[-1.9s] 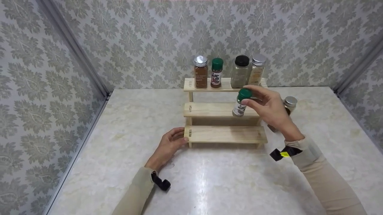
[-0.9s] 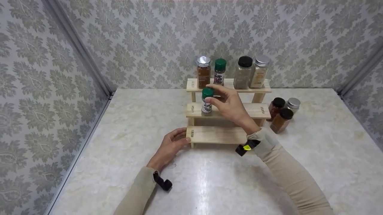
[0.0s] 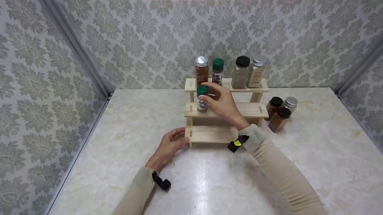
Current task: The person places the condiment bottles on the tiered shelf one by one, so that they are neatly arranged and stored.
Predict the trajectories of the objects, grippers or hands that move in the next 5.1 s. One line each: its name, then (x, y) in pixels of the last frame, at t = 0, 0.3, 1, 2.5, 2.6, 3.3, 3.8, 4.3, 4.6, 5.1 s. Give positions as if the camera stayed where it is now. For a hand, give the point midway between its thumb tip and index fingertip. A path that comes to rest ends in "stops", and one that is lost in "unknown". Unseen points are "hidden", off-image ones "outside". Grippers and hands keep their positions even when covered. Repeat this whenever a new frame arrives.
black-capped orange-brown spice jar: (279, 119) (279, 119) (279, 119) (280, 120) (280, 120) (282, 117) (283, 108) (267, 101) (255, 97) (237, 94)
right hand: (197, 90) (201, 89) (247, 89) (280, 110) (280, 111) (282, 108) (284, 98) (267, 90) (254, 86) (235, 82)

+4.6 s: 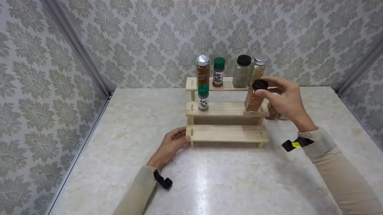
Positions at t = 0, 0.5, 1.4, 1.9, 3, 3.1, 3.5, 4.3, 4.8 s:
black-capped orange-brown spice jar: (256, 96) (238, 93) (219, 98) stops
silver-capped pale spice jar: (284, 115) (284, 115) (284, 115) (284, 115) (284, 115) (284, 115) (284, 115) (284, 115) (290, 106)
right hand: (255, 85) (236, 81) (215, 88) (214, 87) (272, 75) (277, 76) (286, 83) (286, 96) (287, 99)

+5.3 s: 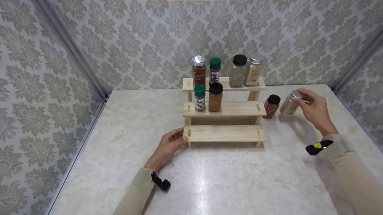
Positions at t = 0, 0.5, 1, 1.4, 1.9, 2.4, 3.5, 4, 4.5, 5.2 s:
silver-capped pale spice jar: (291, 103) (297, 99) (286, 96) (267, 95) (248, 96) (240, 96) stops
right hand: (291, 93) (298, 88) (286, 85) (266, 83) (246, 85) (238, 86) (237, 85) (256, 77) (270, 84) (270, 97)

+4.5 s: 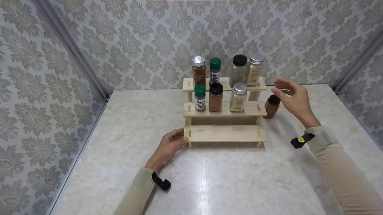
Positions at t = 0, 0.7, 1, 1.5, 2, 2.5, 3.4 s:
black-capped dark red spice jar: (272, 106) (271, 106) (271, 106) (271, 106) (276, 101) (281, 97) (264, 95)
right hand: (270, 84) (270, 97) (268, 99) (268, 99) (273, 93) (276, 88) (260, 85)

